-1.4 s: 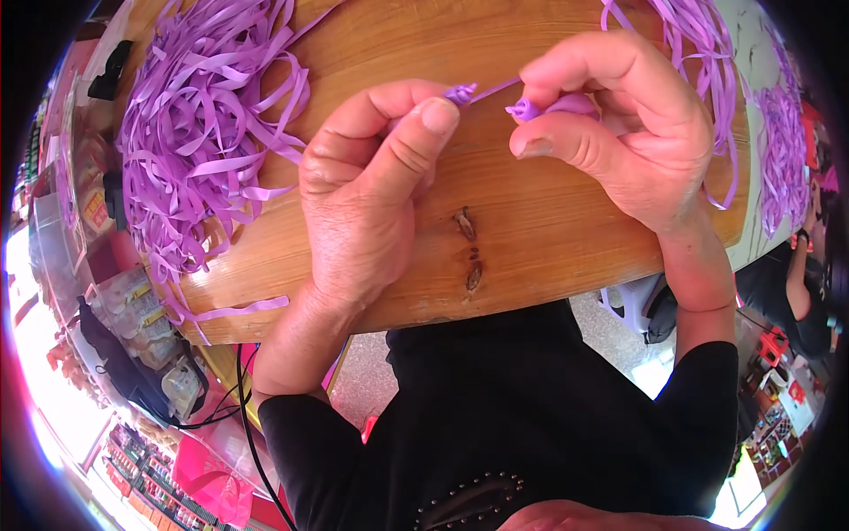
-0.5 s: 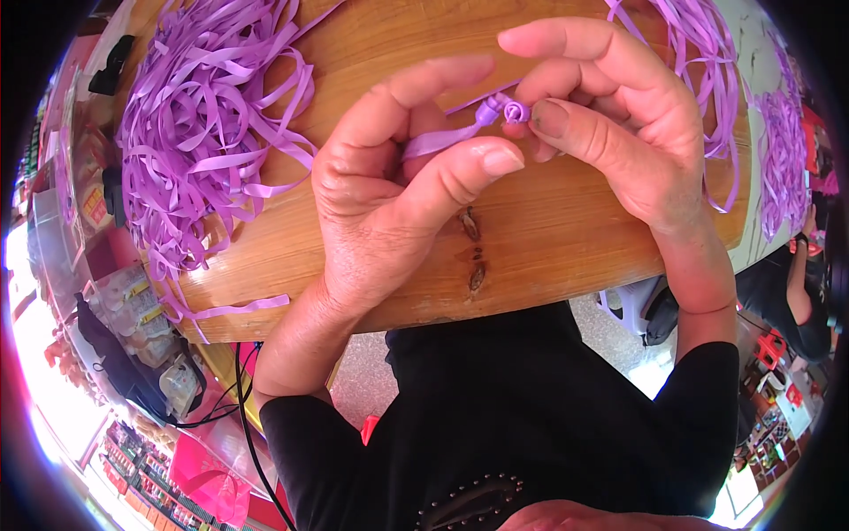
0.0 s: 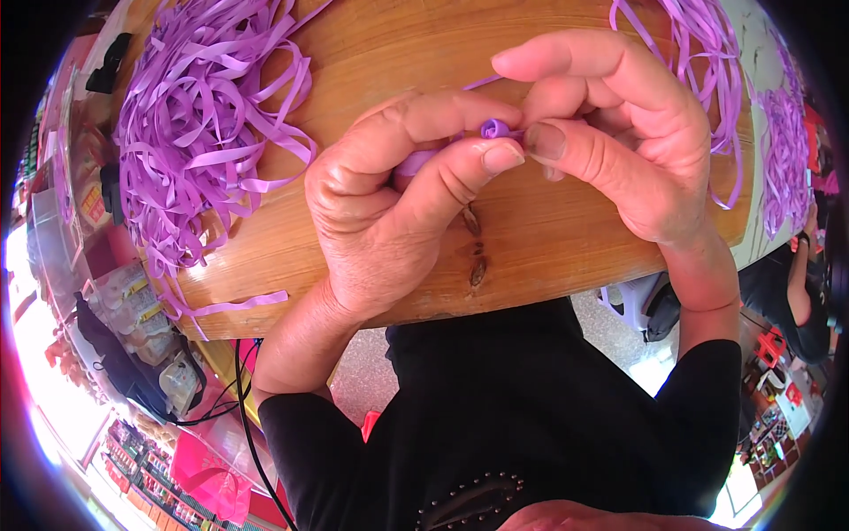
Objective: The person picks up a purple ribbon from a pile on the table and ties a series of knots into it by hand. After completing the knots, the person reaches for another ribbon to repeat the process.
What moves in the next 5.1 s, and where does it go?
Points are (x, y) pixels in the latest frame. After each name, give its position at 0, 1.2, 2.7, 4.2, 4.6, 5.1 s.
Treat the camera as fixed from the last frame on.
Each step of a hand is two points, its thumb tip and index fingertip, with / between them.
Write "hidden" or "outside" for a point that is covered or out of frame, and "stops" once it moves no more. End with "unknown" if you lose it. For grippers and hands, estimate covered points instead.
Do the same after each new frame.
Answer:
purple ribbon with clasp: (495, 129) (514, 81) (506, 122) (498, 115) (501, 118) (510, 131)
left hand: (494, 160)/(494, 115) (454, 130)/(472, 77) (483, 141)/(485, 116) (469, 140)/(466, 106) (473, 140)/(474, 108) (484, 157)/(483, 133)
right hand: (534, 137)/(503, 56) (554, 91)/(520, 53) (526, 136)/(502, 92) (536, 135)/(520, 96) (537, 134)/(524, 106) (534, 147)/(528, 120)

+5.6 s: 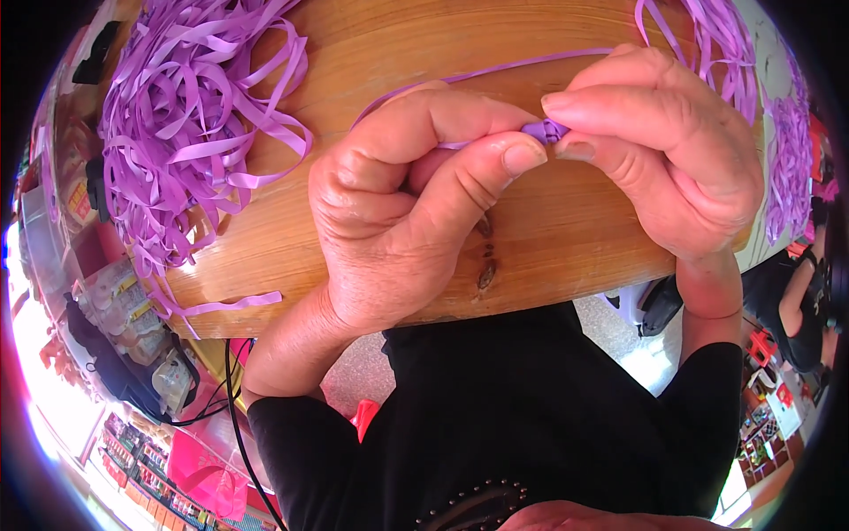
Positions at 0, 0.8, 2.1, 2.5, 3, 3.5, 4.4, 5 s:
purple ribbon with clasp: (545, 131) (553, 143) (558, 172) (555, 149) (538, 129) (546, 131) (544, 154) (573, 217)
left hand: (512, 154)/(515, 132) (508, 164)/(516, 146) (522, 187)/(522, 163) (524, 174)/(534, 140) (497, 156)/(506, 122) (500, 153)/(517, 117) (513, 163)/(518, 144) (525, 210)/(542, 190)
right hand: (570, 153)/(560, 101) (573, 166)/(562, 121) (569, 194)/(570, 159) (581, 166)/(572, 131) (574, 145)/(551, 97) (573, 149)/(560, 93) (563, 174)/(549, 128) (580, 244)/(580, 190)

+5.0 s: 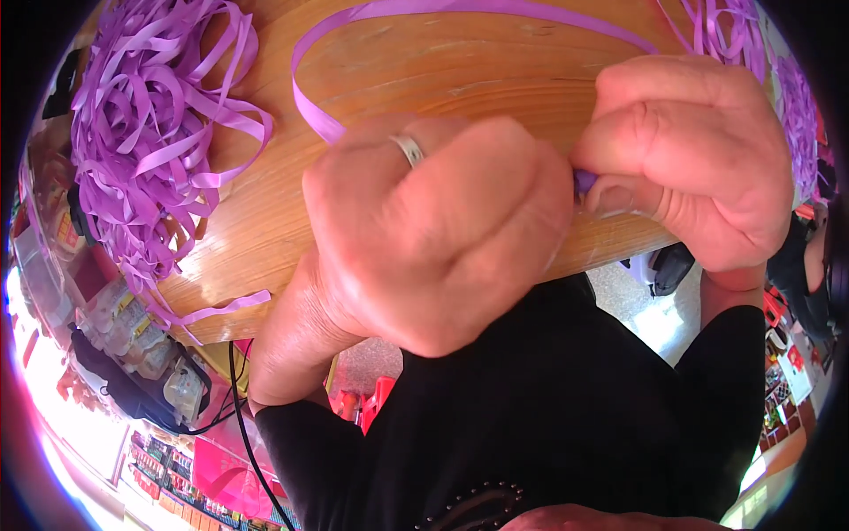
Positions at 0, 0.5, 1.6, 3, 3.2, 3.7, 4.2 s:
purple ribbon with clasp: (582, 179) (540, 92) (536, 99) (579, 201) (576, 192) (529, 59) outside
left hand: (524, 174)/(543, 149) (506, 95)/(527, 48) (527, 130)/(522, 97) (574, 242)/(546, 160) (573, 227)/(542, 143) (456, 62)/(502, 84) (456, 52)/outside
right hand: (593, 212)/(589, 146) (565, 123)/(567, 95) (557, 123)/(552, 108) (579, 273)/(577, 194) (586, 238)/(576, 189) (616, 36)/(581, 88) outside

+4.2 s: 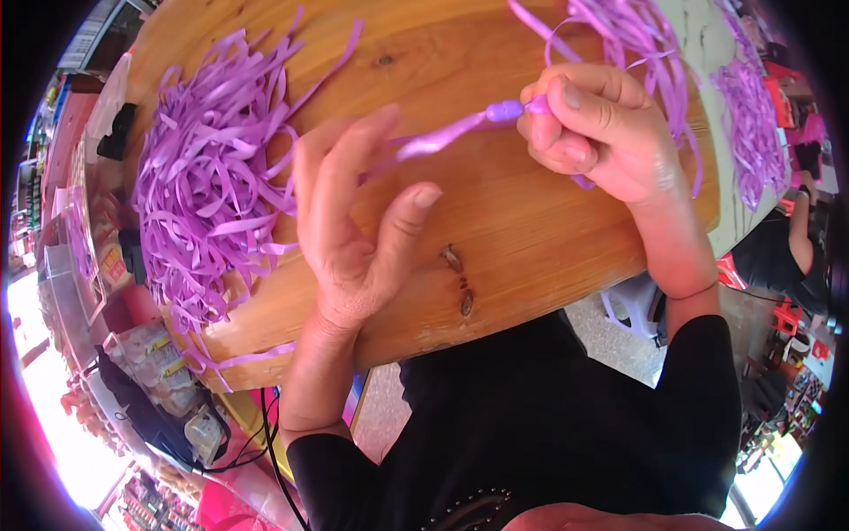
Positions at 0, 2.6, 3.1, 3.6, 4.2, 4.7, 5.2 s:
purple ribbon with clasp: hidden hidden outside (755, 282) (596, 258) (488, 174) (483, 165)
left hand: (427, 178)/(387, 127) (260, 113)/(151, 133) (195, 165)/(187, 153) (211, 187)/(148, 153) (262, 174)/(289, 174) (487, 118)/(488, 91) (478, 126)/(474, 119)

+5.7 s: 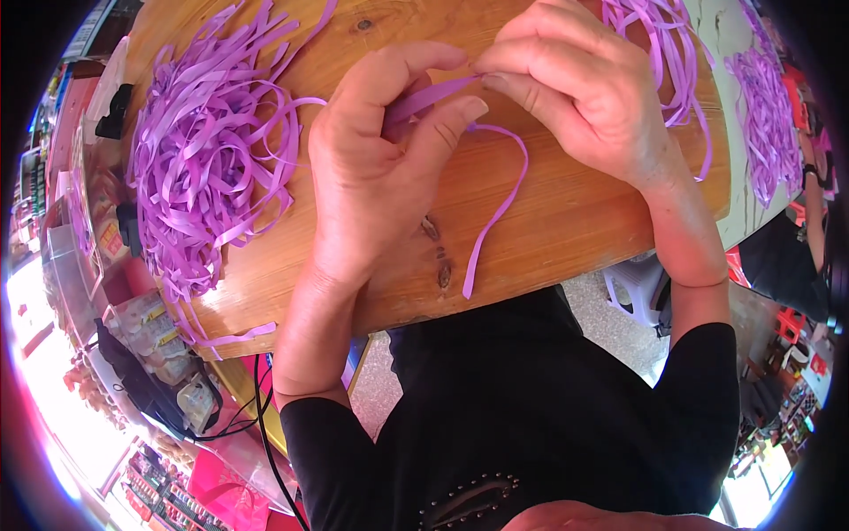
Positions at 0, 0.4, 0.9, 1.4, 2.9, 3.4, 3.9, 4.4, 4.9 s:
left hand: (465, 95)/(464, 76) (446, 85)/(442, 74) (459, 88)/(460, 80) (464, 85)/(459, 67) (462, 101)/(465, 88) (476, 106)/(477, 90) (460, 95)/(456, 75) (448, 81)/(462, 64) (453, 85)/(462, 63)
right hand: (518, 83)/(507, 58) (535, 75)/(530, 66) (514, 127)/(487, 124) (509, 100)/(479, 79) (510, 106)/(470, 64) (517, 99)/(502, 44) (514, 91)/(509, 79) (497, 91)/(493, 91) (505, 97)/(496, 81)

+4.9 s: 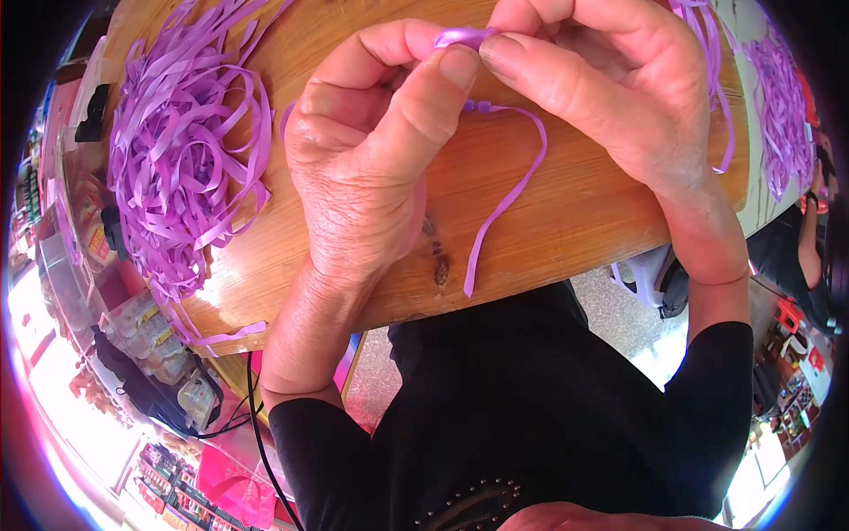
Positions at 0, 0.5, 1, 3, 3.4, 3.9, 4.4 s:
purple ribbon with clasp: (478, 105) (500, 108) (495, 105) (468, 107) (488, 109) (474, 105) (480, 103)
left hand: (450, 52)/(461, 25) (452, 80)/(491, 46) (444, 67)/(484, 46) (440, 47)/(453, 35) (460, 56)/(470, 44) (409, 57)/(413, 43) (402, 51)/(413, 45)
right hand: (519, 68)/(506, 49) (523, 72)/(511, 73) (516, 55)/(511, 57) (537, 45)/(522, 28) (516, 97)/(473, 7) (552, 58)/(537, 25) (525, 74)/outside

